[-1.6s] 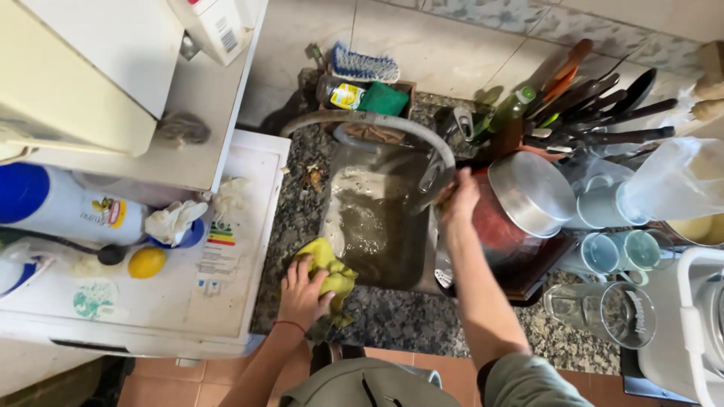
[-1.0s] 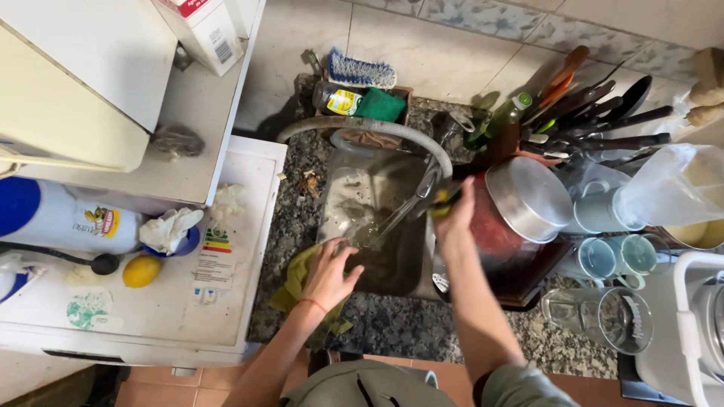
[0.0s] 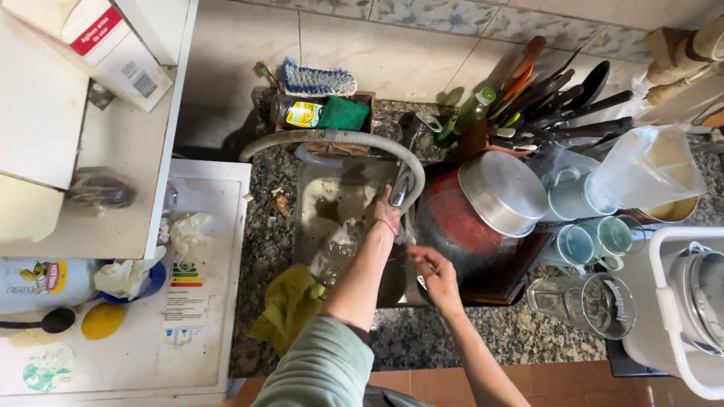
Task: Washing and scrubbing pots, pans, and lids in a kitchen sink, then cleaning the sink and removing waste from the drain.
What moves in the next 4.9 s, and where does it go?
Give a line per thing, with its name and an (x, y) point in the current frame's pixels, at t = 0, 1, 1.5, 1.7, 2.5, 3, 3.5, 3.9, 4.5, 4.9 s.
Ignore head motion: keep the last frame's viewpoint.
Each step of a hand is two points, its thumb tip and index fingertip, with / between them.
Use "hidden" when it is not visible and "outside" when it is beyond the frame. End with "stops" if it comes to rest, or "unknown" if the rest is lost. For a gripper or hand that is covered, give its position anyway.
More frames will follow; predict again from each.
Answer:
yellow sponge with dark scouring side: (385, 198) (376, 202) (389, 212) (375, 222) (374, 238) (388, 225) (388, 219) (388, 215) (380, 204) (376, 208)
left hand: (384, 187)/(393, 187) (377, 194)/(367, 192) (358, 197)/(375, 201) (356, 191)/(370, 197) (337, 200)/(368, 205) (321, 209)/(362, 187) (339, 211)/(392, 200) (344, 194)/(365, 188) (327, 233)/(349, 233) (322, 237)/(347, 239)
right hand: (417, 263)/(408, 255) (384, 210)/(379, 215) (390, 214)/(391, 205) (379, 225)/(380, 222) (376, 243)/(378, 239) (383, 226)/(386, 224) (393, 200)/(395, 198) (401, 189)/(387, 190) (388, 171)/(384, 171) (395, 181)/(385, 194)

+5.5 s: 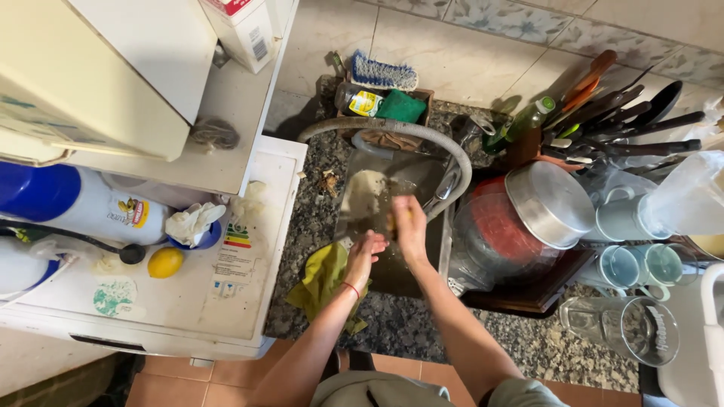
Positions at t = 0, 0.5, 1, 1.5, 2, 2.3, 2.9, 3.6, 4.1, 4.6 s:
yellow sponge with dark scouring side: (394, 222) (412, 78) (413, 96) stops
yellow-green cleaning cloth: (321, 280) (321, 280) (321, 280) (321, 280) (321, 280) (321, 280) (340, 278) (342, 262) (324, 281) (324, 281)
clump of brown food scraps: (330, 182) (330, 182) (330, 182) hidden hidden hidden (367, 235) (389, 264) (574, 377) outside
left hand: (367, 231)/(381, 236) (358, 235)/(364, 231) (330, 207)/(325, 198) (334, 182)/(335, 164) (335, 169)/(336, 155) (369, 182)/(377, 171) (351, 299)/(331, 258) (324, 252)/(331, 248) (530, 333)/(545, 320) outside
right hand: (412, 195)/(403, 214) (401, 94)/(418, 65) (388, 172)/(383, 162) (358, 173)/(352, 163) (364, 171)/(356, 160) (363, 186)/(348, 174) (376, 217)/(366, 205) (404, 243)/(390, 221) (606, 363)/(607, 333) outside

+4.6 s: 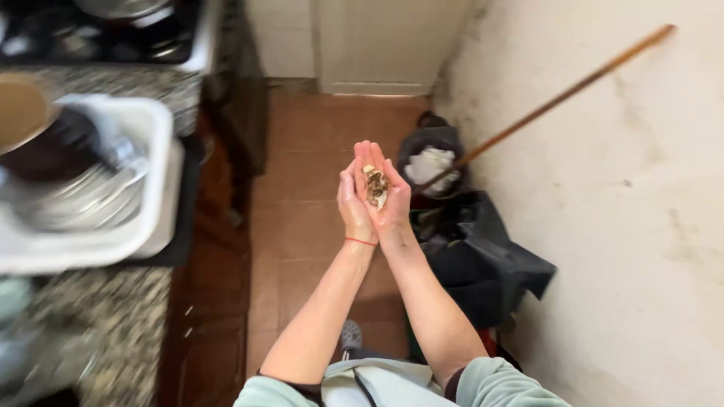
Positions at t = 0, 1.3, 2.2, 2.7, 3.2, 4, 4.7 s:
left hand: (342, 170)/(360, 153) (473, 41)/(487, 48) outside outside outside outside outside
right hand: (387, 158)/(372, 141) (524, 57)/(514, 45) (39, 396)/outside outside outside outside outside

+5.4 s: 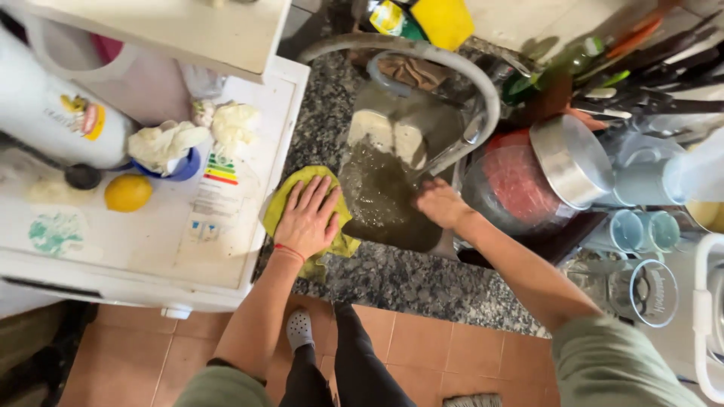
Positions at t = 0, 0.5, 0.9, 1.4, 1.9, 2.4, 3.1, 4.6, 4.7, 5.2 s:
right hand: (436, 213)/(429, 209) (416, 154)/(397, 136) (406, 13)/outside (376, 142)/(366, 130) (374, 182)/(375, 184) (375, 188)/(372, 184) (371, 181)/(371, 185) (374, 179)/(375, 168) (374, 184)/(374, 181) (374, 190)/(374, 193)

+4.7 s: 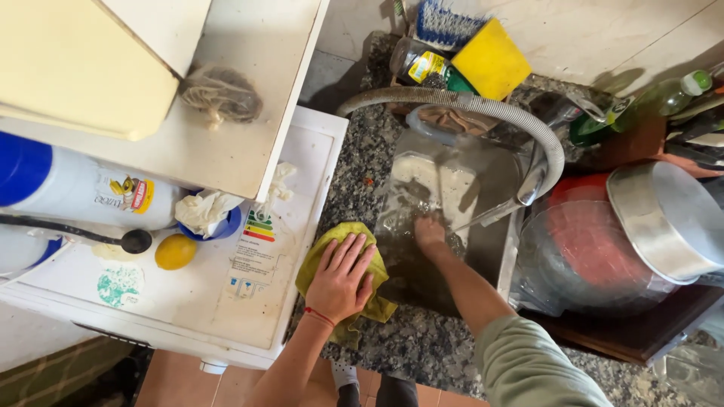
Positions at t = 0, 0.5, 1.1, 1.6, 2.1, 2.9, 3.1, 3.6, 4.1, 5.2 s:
yellow-green cleaning cloth: (343, 272) (343, 272) (343, 272) (343, 272) (343, 272) (343, 272) (343, 272) (343, 272) (343, 272) (505, 234)
left hand: (368, 273)/(372, 244) (368, 276)/(372, 247) (369, 274)/(373, 244) (369, 275)/(373, 246) (369, 274)/(372, 244) (371, 274)/(375, 244) (371, 272)/(375, 243) (370, 271)/(374, 242) (369, 271)/(374, 244) (505, 207)/(496, 176)
right hand: (422, 227)/(422, 223) (422, 233)/(423, 235) (420, 227)/(418, 222) (397, 187)/(397, 180) (428, 198)/(429, 184) (425, 235)/(425, 235) (423, 233)/(422, 233) (419, 225)/(420, 223) (458, 239)/(463, 253) (508, 199)/(493, 199)

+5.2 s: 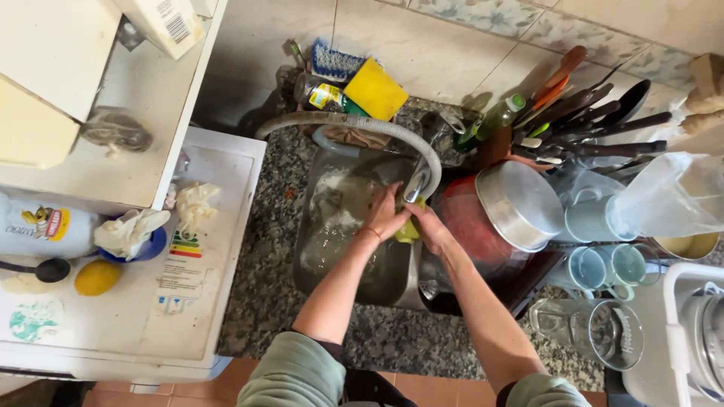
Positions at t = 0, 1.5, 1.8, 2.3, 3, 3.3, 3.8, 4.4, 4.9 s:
yellow-green cleaning cloth: (407, 228) (369, 218) (369, 218) (380, 208) (375, 211) (375, 227) (378, 223) (390, 211) (388, 220)
left hand: (408, 207)/(399, 181) (376, 204)/(393, 210) (344, 206)/(356, 210) (372, 196)/(378, 207) (363, 201)/(365, 215) (383, 206)/(387, 213) (381, 216)/(394, 226) (407, 233)/(405, 234) (395, 227)/(388, 229)
right hand: (411, 200)/(402, 201) (404, 213)/(389, 224) (400, 195)/(397, 194) (380, 220)/(390, 220) (390, 210)/(392, 214) (379, 249)/(382, 244) (391, 201)/(386, 205) (381, 196)/(373, 191) (396, 188)/(392, 199)

